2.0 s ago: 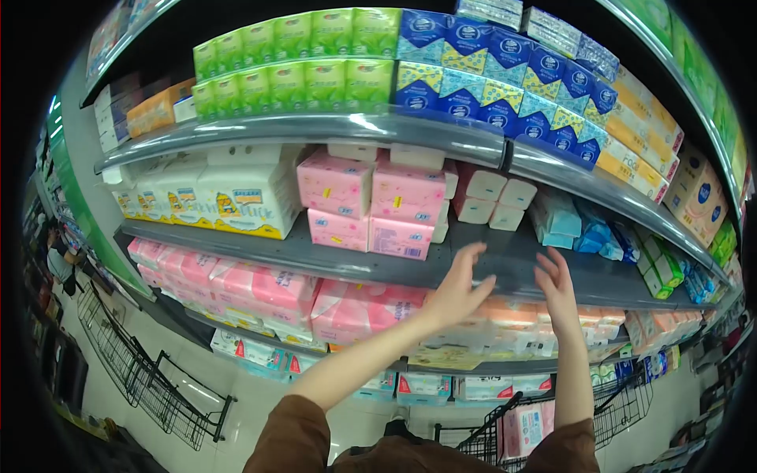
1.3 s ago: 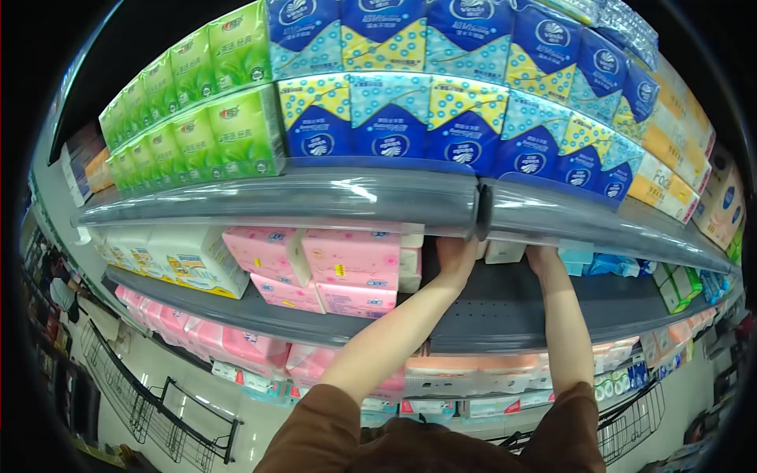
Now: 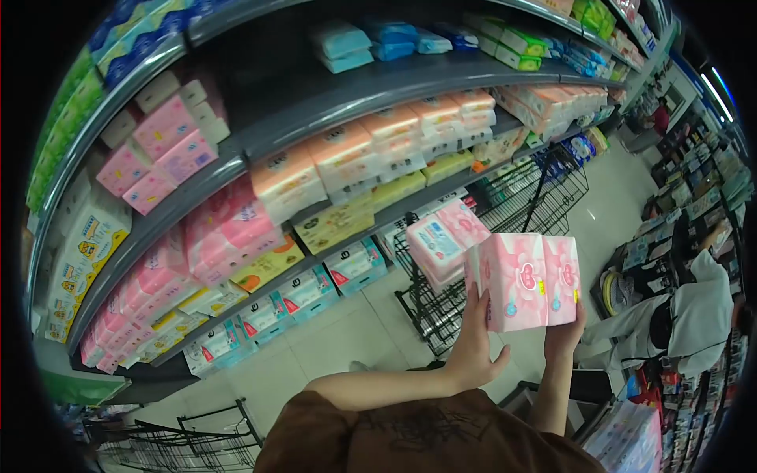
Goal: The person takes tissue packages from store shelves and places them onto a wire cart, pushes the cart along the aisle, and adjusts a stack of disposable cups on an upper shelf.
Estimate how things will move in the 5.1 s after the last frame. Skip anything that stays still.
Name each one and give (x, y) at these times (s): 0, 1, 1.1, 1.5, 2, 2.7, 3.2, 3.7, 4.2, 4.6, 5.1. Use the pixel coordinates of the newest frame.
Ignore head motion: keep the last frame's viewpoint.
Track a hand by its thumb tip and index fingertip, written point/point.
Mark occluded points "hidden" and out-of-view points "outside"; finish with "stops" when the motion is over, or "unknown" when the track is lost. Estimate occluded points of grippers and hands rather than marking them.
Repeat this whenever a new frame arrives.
pink tissue packs with heart logo: (526, 280) (492, 208) stops
left hand: (505, 343)/(479, 288) (489, 332)/(486, 326) (475, 331)/(471, 325) (430, 261)/(409, 253) (440, 254)/(419, 252) (582, 280)/(582, 276) (604, 237)/(603, 236) (591, 219)/(588, 217) (617, 195)/(613, 192) (603, 188)/(599, 187) (601, 152)/(598, 148)
right hand: (576, 300)/(561, 281) (534, 207)/(526, 202) (548, 223)/(544, 216) (548, 344)/(544, 344) (553, 354)/(547, 358) (584, 342)/(578, 345) (610, 298)/(606, 301) (612, 261)/(609, 264) (608, 223)/(605, 225) (596, 167)/(591, 169) (585, 78)/(578, 69)

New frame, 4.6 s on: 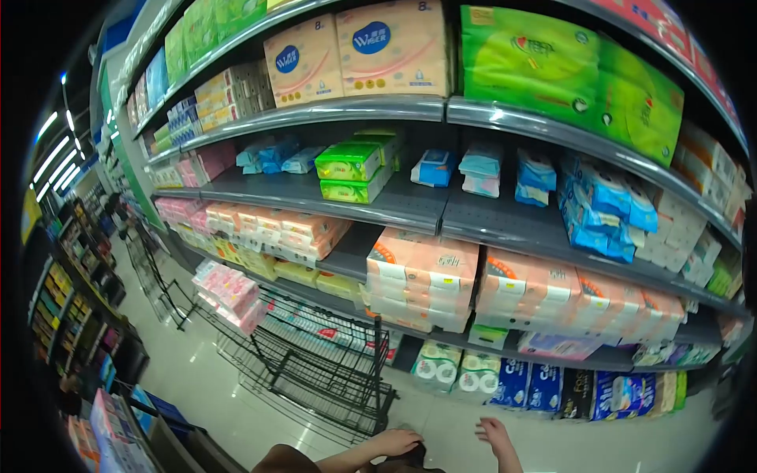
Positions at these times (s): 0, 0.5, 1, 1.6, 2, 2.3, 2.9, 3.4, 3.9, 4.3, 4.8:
pair of green tissue packs: (351, 171) (351, 171) (342, 177) (343, 175) (344, 174) (338, 162) (275, 313) (263, 329) (274, 335) (271, 333) (264, 336)
left hand: (417, 444)/(422, 439) (428, 389)/(436, 381) (354, 417)/(355, 410) (406, 369)/(405, 363) (393, 377)/(392, 370) (373, 378)/(375, 372) (325, 388)/(329, 382) (318, 412)/(318, 405) (307, 411)/(308, 406) (313, 408)/(314, 401) (318, 420)/(319, 415)
right hand: (484, 423)/(481, 420) (403, 218)/(401, 201) (356, 157)/(371, 145) (354, 174)/(374, 153) (353, 181)/(373, 153) (345, 174)/(365, 139) (284, 322)/(280, 284) (276, 326)/(256, 305) (297, 340)/(283, 319) (296, 351)/(280, 317) (290, 341)/(264, 322)

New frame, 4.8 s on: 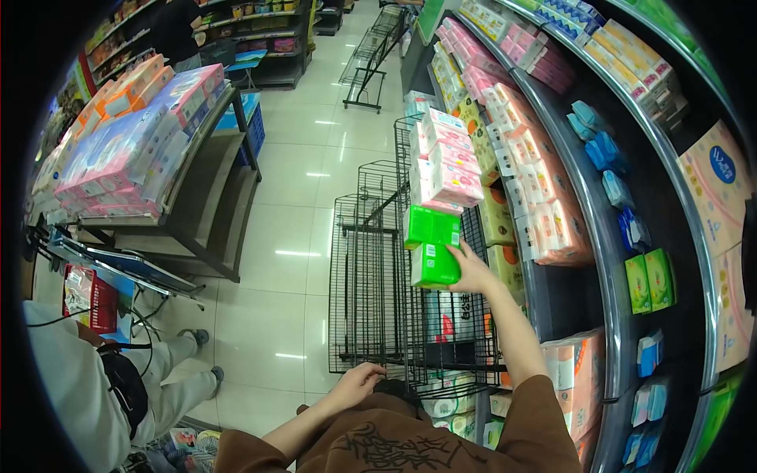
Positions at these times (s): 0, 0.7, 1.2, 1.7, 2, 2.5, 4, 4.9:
pair of green tissue packs: (651, 281) (651, 281) (647, 271) (646, 270) (646, 269) (603, 296) (448, 321) (447, 325)
left hand: (378, 376)/(384, 371) (413, 381)/(420, 379) (412, 378)/(419, 376) (402, 377)/(409, 373) (404, 381)/(412, 376) (405, 363)/(414, 360) (419, 327)/(427, 321) (436, 367)/(449, 342)
right hand: (450, 289)/(453, 244) (546, 272)/(557, 250) (648, 292)/(674, 292) (649, 287)/(672, 289) (646, 289)/(672, 291) (592, 341)/(640, 322) (468, 364)/(466, 335) (662, 310)/(673, 314)

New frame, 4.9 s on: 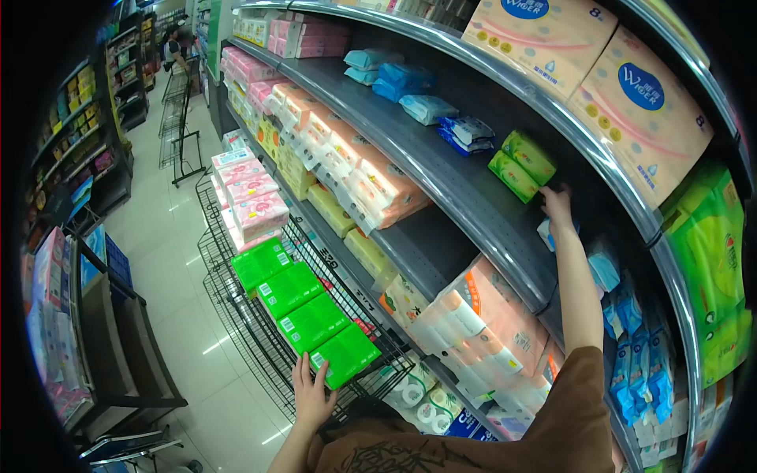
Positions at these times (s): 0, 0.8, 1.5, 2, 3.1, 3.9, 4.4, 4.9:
black wire cart: (296, 307) (296, 307) (296, 307) (296, 307) (296, 307) (296, 307) (296, 307) (304, 352)
pair of lime green tissue packs: (523, 166) (512, 159) (393, 228) (265, 257) (283, 289) (289, 291) stops
left hand: (335, 391)/(326, 364) (338, 390)/(327, 363) (323, 400)/(303, 378) (283, 462)/(273, 457) (279, 458)/(276, 456) (302, 425)/(300, 426) (346, 442)/(345, 437) (408, 427)/(425, 411)
right hand: (541, 188)/(559, 181) (513, 181)/(545, 157) (421, 268)/(452, 214) (294, 279)/(286, 240) (333, 323)/(312, 306) (429, 453)/(430, 447) outside outside

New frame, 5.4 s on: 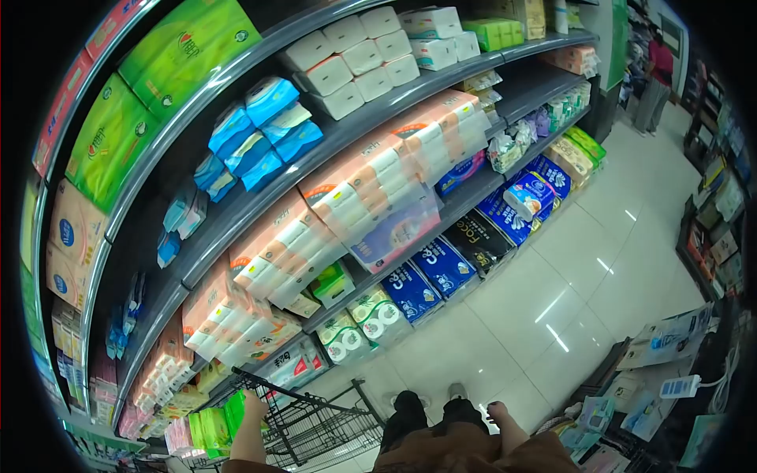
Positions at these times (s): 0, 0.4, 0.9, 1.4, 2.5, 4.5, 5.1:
black wire cart: (296, 426) (296, 419) (295, 416) (265, 437) (305, 446) hidden (399, 439)
left hand: (264, 405)/(244, 391) (263, 409)/(238, 388) (263, 396)/(249, 392) (245, 383)/(260, 392) (287, 432)/(292, 437) unknown
right hand: (488, 408)/(486, 408) (486, 409)/(485, 409) (506, 416)/(504, 418) (497, 417)/(498, 414) (554, 400)/(550, 396) unknown

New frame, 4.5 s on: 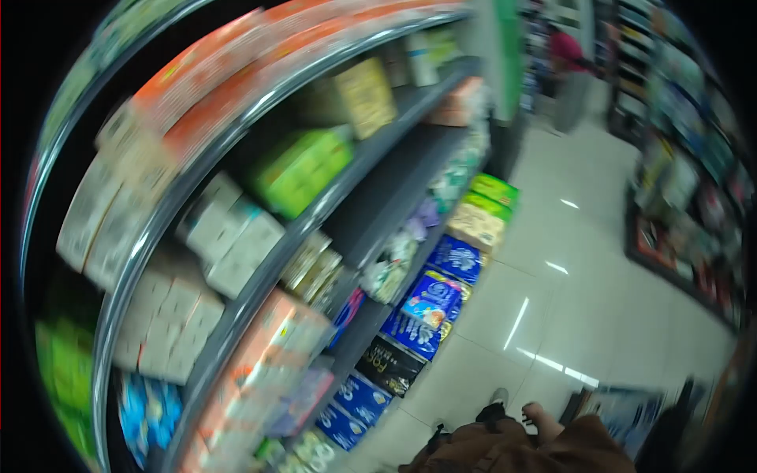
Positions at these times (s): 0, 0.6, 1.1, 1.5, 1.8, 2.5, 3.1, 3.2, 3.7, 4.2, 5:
black wire cart: hidden outside outside outside outside (482, 396) (527, 286) (534, 279) (551, 205) (543, 185) (529, 223)

